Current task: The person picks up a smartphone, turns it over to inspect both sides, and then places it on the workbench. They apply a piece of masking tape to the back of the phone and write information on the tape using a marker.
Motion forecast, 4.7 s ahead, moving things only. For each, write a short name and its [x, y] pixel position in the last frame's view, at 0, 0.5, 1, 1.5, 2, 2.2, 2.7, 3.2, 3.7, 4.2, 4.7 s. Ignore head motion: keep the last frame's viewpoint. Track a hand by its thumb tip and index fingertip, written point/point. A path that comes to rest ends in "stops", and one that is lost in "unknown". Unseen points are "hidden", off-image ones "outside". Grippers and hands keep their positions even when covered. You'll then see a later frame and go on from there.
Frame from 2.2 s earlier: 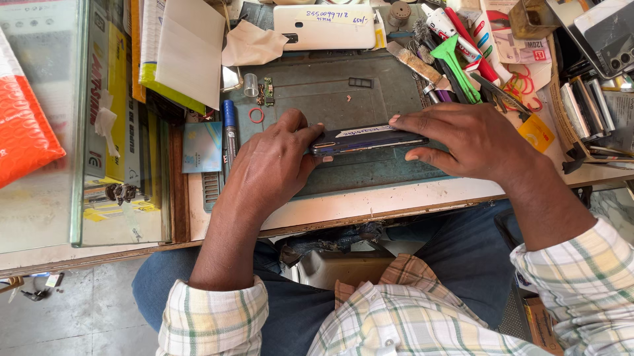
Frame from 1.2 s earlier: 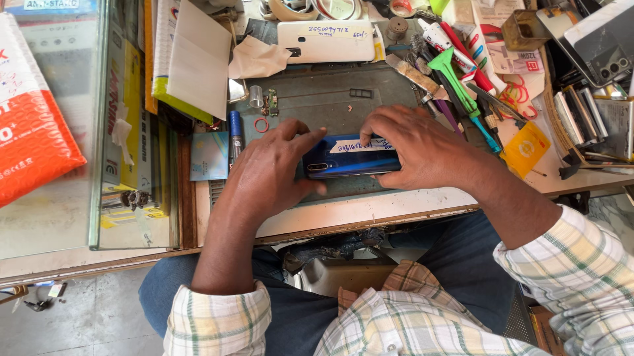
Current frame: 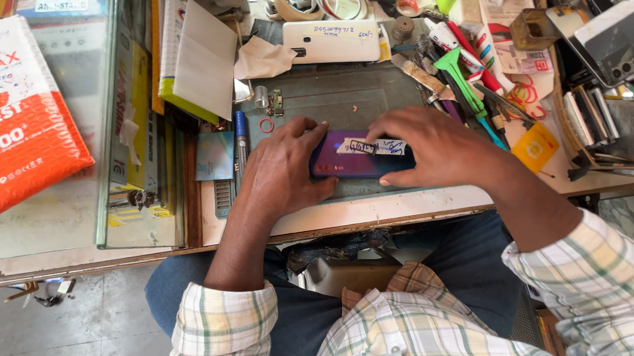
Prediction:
dark blue phone with masking tape label: [363, 155] [346, 102] [335, 98] [346, 109] [352, 102] [355, 101] [356, 97] [376, 84] stops
light teal OnePlus smartphone: hidden hidden hidden hidden outside outside outside [312, 82] [311, 93] [318, 94] [324, 97]
small black SIM tray: [362, 147] [350, 96] [335, 93] [355, 99] [355, 99] [355, 99] [355, 99] hidden hidden hidden hidden
left hand: [328, 183]/[324, 125] [325, 150]/[300, 91] [305, 109]/[254, 52] outside outside outside outside [247, 90]/[346, 70] [245, 103]/[336, 73] [254, 95]/[342, 84] [261, 96]/[346, 83]
right hand: [384, 185]/[370, 137] [369, 127]/[355, 84] [349, 126]/[345, 88] [356, 119]/[357, 94] [360, 113]/[361, 97] [362, 112]/[364, 96] [364, 111]/[365, 95] [376, 92]/[366, 65] [372, 100]/[367, 68] [380, 126]/[366, 89] [382, 120]/[368, 85]

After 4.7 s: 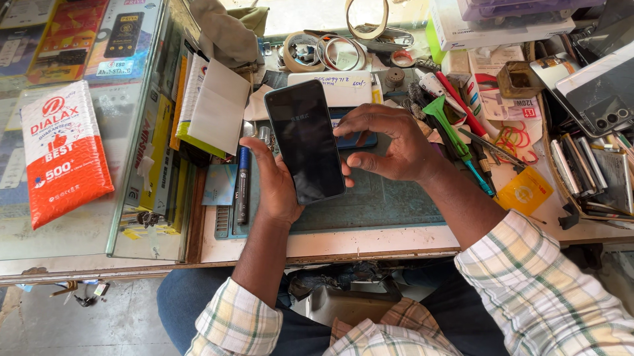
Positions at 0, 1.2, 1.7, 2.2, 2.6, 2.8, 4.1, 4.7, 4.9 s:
light teal OnePlus smartphone: [305, 142] [299, 136] [292, 136] [315, 144] [332, 150] [330, 150] [318, 148] stops
left hand: [241, 143]/[327, 130] [237, 145]/[310, 127] [233, 148]/[312, 125] [254, 148]/[310, 133] [274, 150]/[326, 138] [274, 149]/[323, 138] [255, 142]/[340, 136] [254, 142]/[329, 135] [254, 141]/[336, 137]
right hand: [349, 166]/[340, 134] [340, 171]/[331, 111] [326, 180]/[326, 98] [331, 174]/[325, 107] [330, 180]/[318, 113] [332, 176]/[320, 110] [358, 136]/[330, 118] [343, 156]/[328, 156] [351, 149]/[330, 148]

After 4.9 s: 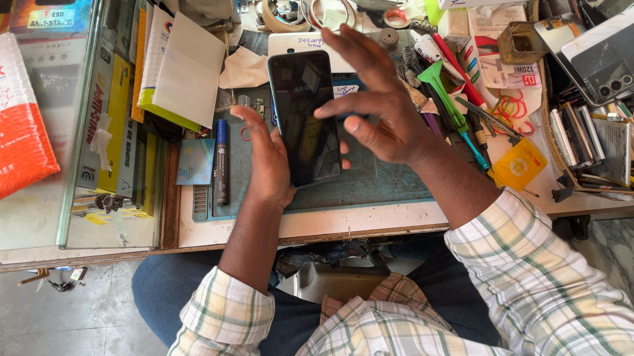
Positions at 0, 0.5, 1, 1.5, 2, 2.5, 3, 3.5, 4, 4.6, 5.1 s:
left hand: [234, 111]/[328, 108] [232, 113]/[334, 106] [231, 114]/[328, 105] [231, 115]/[315, 103] [230, 118]/[277, 98] [233, 117]/[326, 105] [235, 117]/[330, 108] [238, 117]/[324, 102] [237, 117]/[327, 105] stops
right hand: [347, 121]/[322, 120] [350, 91]/[334, 62] [343, 112]/[326, 104] [342, 120]/[323, 117] [338, 131]/[318, 127] [347, 122]/[323, 113] [342, 112]/[333, 57] [330, 118]/[347, 43] [337, 112]/[347, 44] [345, 100]/[347, 42] [353, 92]/[348, 43]

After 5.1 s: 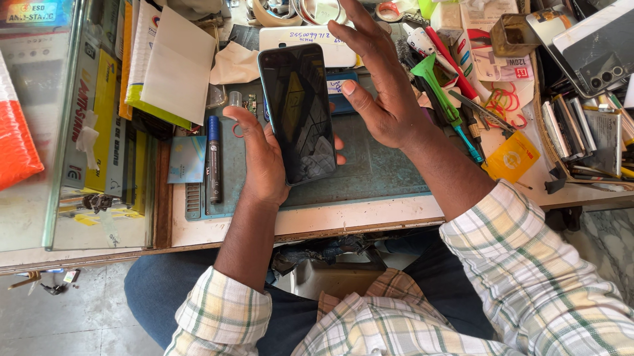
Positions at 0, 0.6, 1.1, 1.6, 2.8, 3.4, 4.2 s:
left hand: [227, 114]/[323, 102] [228, 114]/[323, 102] [227, 116]/[318, 96] [228, 114]/[319, 98] [277, 104]/[305, 101] [282, 100]/[280, 96] [273, 98]/[279, 92]
right hand: [344, 86]/[337, 36] [345, 85]/[336, 37] [347, 86]/[338, 36] [348, 86]/[339, 38] [323, 128]/[309, 55] [320, 152]/[306, 92] [324, 118]/[313, 87]

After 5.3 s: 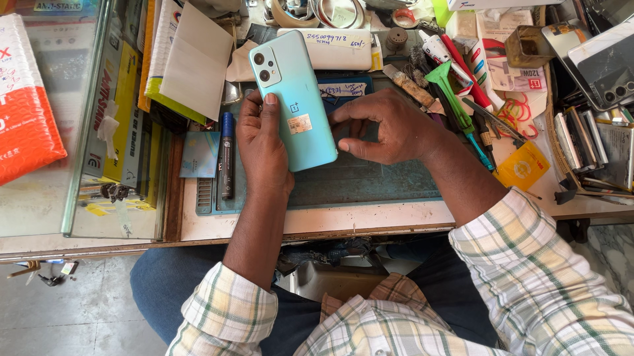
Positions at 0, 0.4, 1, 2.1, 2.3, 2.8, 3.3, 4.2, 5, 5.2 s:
light teal OnePlus smartphone: [293, 101] [295, 104] [325, 90] [350, 100] [351, 103] [341, 102] [344, 102] [317, 109] [310, 113] [310, 110]
left hand: [269, 96]/[275, 93] [272, 98]/[275, 93] [317, 114]/[293, 69] [314, 109]/[283, 71] [314, 106]/[286, 74] [282, 98]/[277, 76] [278, 98]/[279, 78] [325, 115]/[247, 71] [325, 113]/[300, 89] [322, 109]/[301, 91]
right hand: [344, 145]/[332, 122] [340, 144]/[340, 138] [336, 153]/[334, 63] [390, 90]/[356, 136] [391, 94]/[353, 136] [382, 89]/[342, 113] [381, 82]/[347, 122] [364, 139]/[325, 109] [346, 157]/[316, 108] [351, 146]/[319, 111]

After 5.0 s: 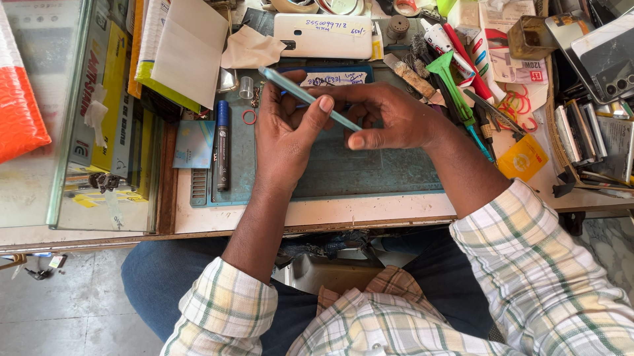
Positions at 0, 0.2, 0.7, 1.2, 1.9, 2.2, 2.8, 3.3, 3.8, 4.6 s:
left hand: [327, 100]/[300, 75] [324, 95]/[301, 76] [331, 101]/[294, 72] [336, 109]/[286, 66] [331, 119]/[266, 54] [332, 116]/[266, 54] [291, 88]/[272, 51] [349, 120]/[283, 52] [335, 119]/[271, 61] [333, 122]/[269, 64]
right hand: [350, 146]/[316, 94] [354, 135]/[320, 98] [353, 122]/[321, 95] [358, 150]/[315, 108] [347, 157]/[326, 137] [348, 157]/[326, 136] [341, 136]/[324, 113] [355, 134]/[339, 119] [353, 141]/[339, 139] [356, 141]/[337, 139]

